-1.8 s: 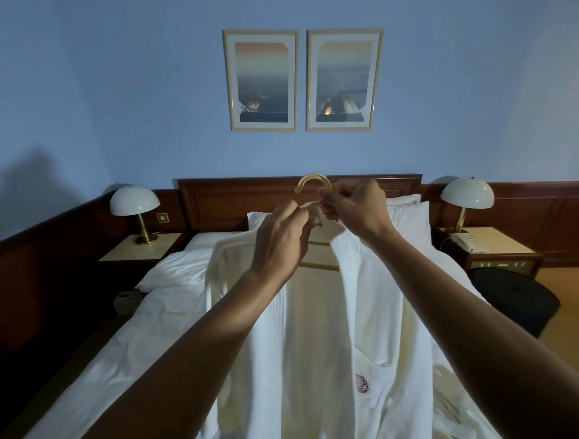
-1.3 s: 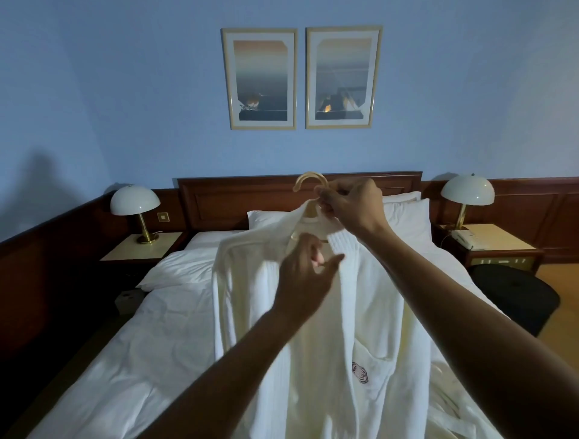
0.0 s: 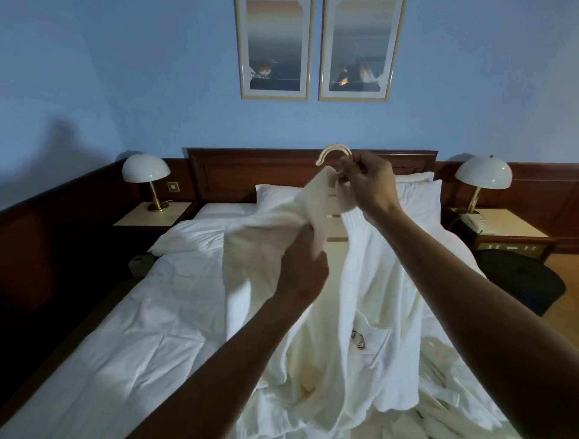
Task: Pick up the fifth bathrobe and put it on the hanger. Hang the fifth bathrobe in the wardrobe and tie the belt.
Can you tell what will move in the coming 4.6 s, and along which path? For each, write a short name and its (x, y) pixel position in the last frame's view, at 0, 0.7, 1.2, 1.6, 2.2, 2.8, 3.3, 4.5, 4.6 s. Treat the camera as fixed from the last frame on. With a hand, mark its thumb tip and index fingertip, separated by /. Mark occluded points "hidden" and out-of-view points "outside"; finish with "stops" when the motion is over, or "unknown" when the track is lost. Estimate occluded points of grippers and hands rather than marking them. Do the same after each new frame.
white bathrobe: (330, 303) (281, 311) (136, 342) outside hidden hidden hidden hidden hidden
beige plastic hanger: (335, 208) (274, 220) (94, 239) outside hidden hidden hidden hidden hidden
left hand: (322, 252)/(323, 237) (208, 232)/(204, 245) outside outside unknown
right hand: (340, 161)/(338, 172) (276, 181)/(279, 183) (137, 230)/(150, 233) outside unknown

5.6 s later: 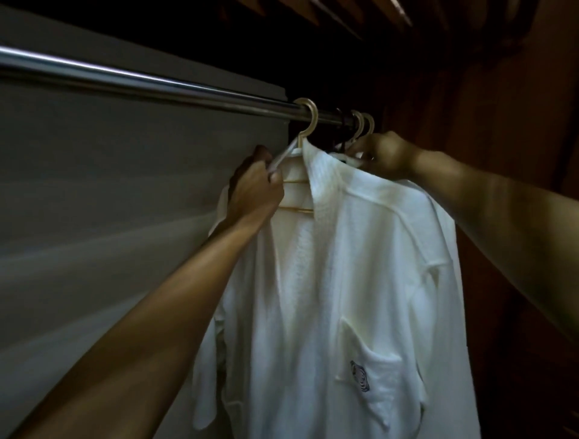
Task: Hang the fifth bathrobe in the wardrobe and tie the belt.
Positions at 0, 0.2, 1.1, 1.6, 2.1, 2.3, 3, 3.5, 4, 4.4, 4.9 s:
white bathrobe: (330, 299) (328, 302) (333, 312) (323, 311) (324, 304) (326, 303) (324, 303) (316, 308) (322, 319) (316, 319) (316, 319)
beige plastic hanger: (298, 177) (295, 177) (304, 209) stops
left hand: (274, 174)/(269, 168) (265, 173)/(263, 171) (281, 215)/(272, 189) (295, 344)/(283, 327) (345, 431)/(311, 384) (311, 400)/(308, 397) (323, 411)/(318, 392) (295, 431)/(285, 408) (292, 437)/(276, 408) outside/(419, 419) outside
right hand: (342, 166)/(344, 162) (354, 169)/(348, 168) (354, 196)/(357, 166) (338, 284)/(340, 277) (319, 342)/(316, 339) (351, 388)/(343, 384) outside outside/(352, 420) outside outside outside

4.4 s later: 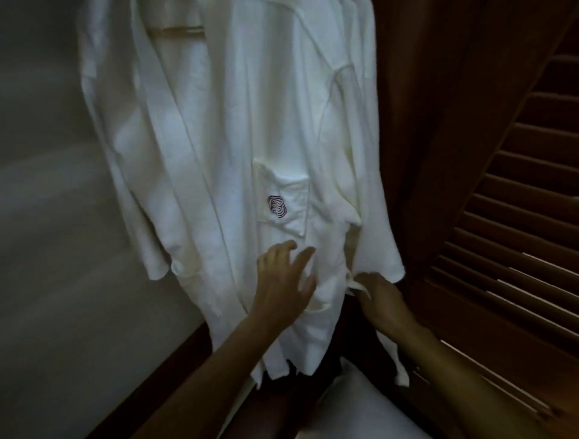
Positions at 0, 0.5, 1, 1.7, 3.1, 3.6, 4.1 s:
white bathrobe belt: (371, 312) (330, 340) (293, 347) (308, 341) (290, 324) (318, 323) (152, 385)
left hand: (312, 276)/(308, 250) (305, 320)/(306, 307) (282, 330)/(283, 325) (254, 284)/(262, 281) (151, 320)/(152, 328) (150, 367)/(147, 371) (167, 422)/(176, 435)
right hand: (357, 286)/(350, 288) (329, 279)/(320, 292) (297, 307)/(298, 310) (319, 298)/(318, 298) (307, 290)/(310, 285) (313, 347)/(319, 345) (323, 387)/(324, 373)

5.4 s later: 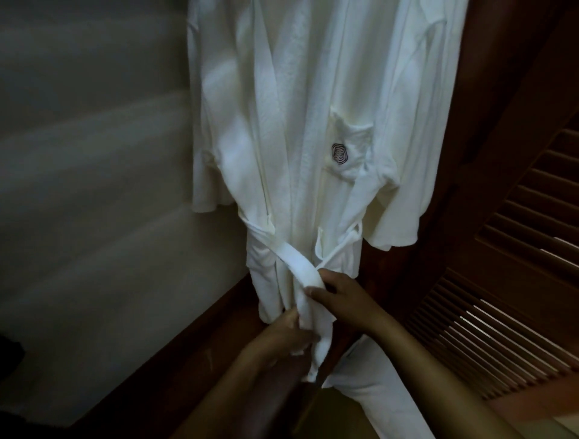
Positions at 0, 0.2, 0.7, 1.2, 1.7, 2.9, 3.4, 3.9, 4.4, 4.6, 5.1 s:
white bathrobe belt: (306, 272) (317, 268) (303, 257) (291, 256) (294, 266) (293, 253) (290, 265) (289, 267) (276, 267) (281, 265) (294, 271)
left hand: (316, 335)/(318, 312) (311, 309)/(312, 307) (274, 280)/(273, 270) (266, 273)/(273, 275) (286, 257)/(286, 267) (297, 260)/(290, 261) (288, 273)/(286, 271) (285, 283)/(287, 286) (271, 267)/(267, 271) (268, 264)/(266, 268) (269, 270)/(271, 273)
right hand: (305, 286)/(305, 288) (321, 278)/(321, 279) (332, 276)/(328, 287) (313, 275)/(318, 291) (307, 281)/(307, 289) (284, 225)/(296, 241) (314, 178)/(314, 189) (290, 207)/(293, 208) (355, 205)/(363, 193) (377, 252)/(390, 245) (286, 272)/(303, 258)

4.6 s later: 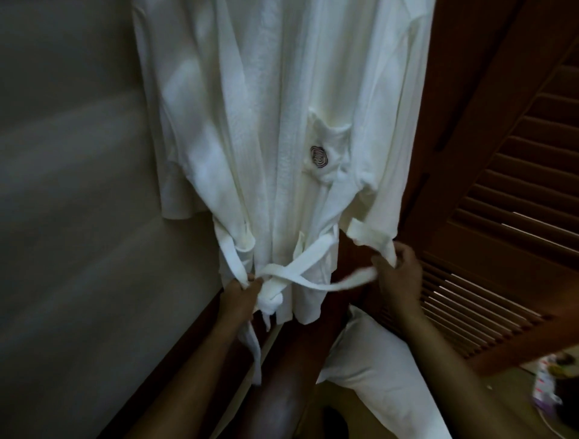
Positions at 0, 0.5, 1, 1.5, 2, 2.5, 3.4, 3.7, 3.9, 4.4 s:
white bathrobe belt: (274, 281) (289, 284) (280, 219) (273, 203) (274, 231) (270, 224) (266, 214) (274, 203) (270, 204) (262, 207)
left hand: (259, 281)/(258, 286) (262, 287)/(265, 290) (227, 230)/(226, 233) (185, 216)/(185, 212) (216, 264)/(213, 264) (243, 169)/(245, 170) (260, 214)/(260, 217) (234, 221)/(236, 219) (263, 232)/(257, 219) (227, 217)/(224, 220)
right hand: (375, 253)/(385, 244) (284, 289)/(297, 269) (329, 198)/(329, 206) (380, 178)/(379, 183) (304, 307)/(305, 291) (292, 205)/(296, 198) (279, 226)/(295, 218) (305, 191)/(305, 195) (273, 177)/(274, 184) (287, 193)/(288, 194)

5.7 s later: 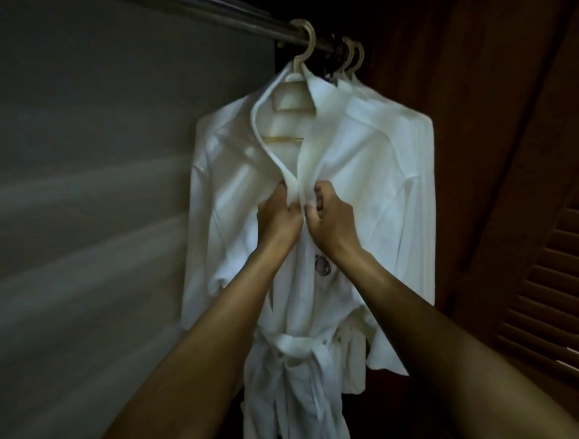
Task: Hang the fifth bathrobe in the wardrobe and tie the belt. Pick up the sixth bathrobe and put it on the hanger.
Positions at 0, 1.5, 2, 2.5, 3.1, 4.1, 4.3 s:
white bathrobe: (303, 249) (303, 222) (301, 222) (296, 231) (295, 249) (296, 276) (296, 276)
left hand: (296, 201)/(299, 191) (207, 122)/(212, 127) (204, 107)/(213, 110) (207, 127)/(212, 133) (236, 208)/(218, 180) (329, 185)/(306, 140) (391, 254)/(386, 218)
right hand: (311, 203)/(315, 194) (353, 95)/(360, 122) (352, 104)/(348, 114) (371, 102)/(368, 110) (382, 215)/(392, 206) (451, 276)/(453, 252) (534, 332)/(529, 306)

